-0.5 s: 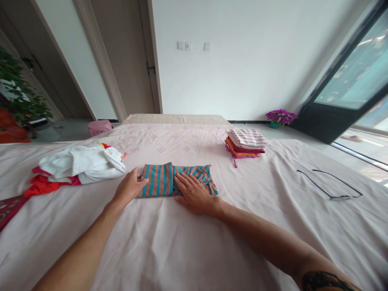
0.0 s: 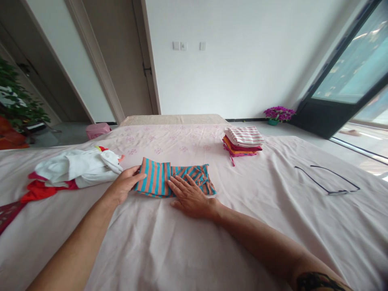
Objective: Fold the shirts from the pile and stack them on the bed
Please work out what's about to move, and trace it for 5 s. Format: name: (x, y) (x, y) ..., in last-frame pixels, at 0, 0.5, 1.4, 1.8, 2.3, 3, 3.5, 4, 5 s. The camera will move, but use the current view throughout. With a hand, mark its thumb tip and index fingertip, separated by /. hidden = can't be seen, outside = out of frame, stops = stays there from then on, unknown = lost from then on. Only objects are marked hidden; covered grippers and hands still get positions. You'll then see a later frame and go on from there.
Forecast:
teal and orange striped shirt: (173, 179) (186, 178) (195, 176) (197, 177) (196, 179) (199, 181) (196, 176) stops
right hand: (172, 205)/(167, 183) (189, 166)/(179, 169) (197, 175)/(194, 171) (204, 176)/(201, 171) (204, 167)/(202, 157) (201, 170)/(196, 165) (216, 168)/(211, 163) (210, 166)/(210, 167) (210, 165)/(206, 164)

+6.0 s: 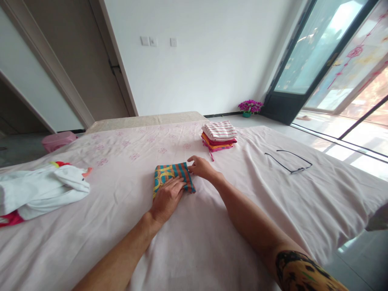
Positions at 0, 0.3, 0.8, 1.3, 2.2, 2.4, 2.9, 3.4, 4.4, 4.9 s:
left hand: (182, 189)/(188, 185) (181, 186)/(186, 182) (179, 182)/(181, 179) (174, 177)/(176, 179) (184, 188)/(188, 185) (182, 184)/(186, 184) (186, 189)/(190, 181) (186, 191)/(191, 182) (171, 184)/(174, 180) (166, 182)/(172, 179)
right hand: (190, 169)/(188, 162) (200, 184)/(198, 183) (189, 186)/(189, 179) (185, 184)/(188, 180) (191, 183)/(191, 184) (194, 185)/(193, 187) (195, 182)/(194, 184) (178, 174)/(175, 166) (184, 169)/(186, 170) (180, 170)/(183, 168)

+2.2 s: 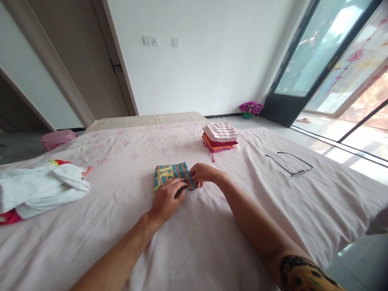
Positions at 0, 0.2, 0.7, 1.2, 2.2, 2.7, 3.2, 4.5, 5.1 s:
teal and orange striped shirt: (173, 175) (174, 175) (173, 175) (171, 176) (174, 180) (172, 180) (178, 171) hidden (224, 118)
left hand: (185, 188)/(189, 186) (183, 184)/(187, 184) (186, 190)/(191, 182) (186, 192)/(192, 183) (172, 185)/(175, 181) (167, 182)/(172, 180) (153, 173)/(157, 171) (158, 174)/(160, 173) (158, 174)/(160, 174)
right hand: (192, 183)/(192, 185) (195, 186)/(194, 188) (196, 183)/(195, 185) (179, 174)/(176, 166) (184, 169)/(187, 171) (181, 171)/(184, 168) (189, 159)/(190, 157) unknown

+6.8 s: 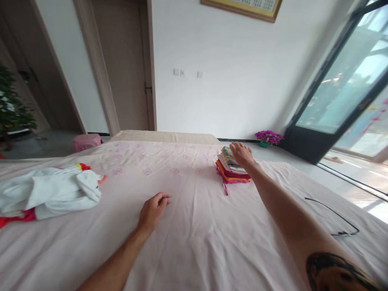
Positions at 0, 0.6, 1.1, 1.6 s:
white shirt: (52, 191) (52, 191) (54, 188) (184, 193)
left hand: (166, 199)/(170, 198) (110, 187)/(113, 177) (41, 192)/(34, 193) (166, 200)/(172, 194)
right hand: (231, 147)/(229, 145) (182, 204)/(180, 194) (182, 203)/(180, 194) (189, 194)/(186, 186)

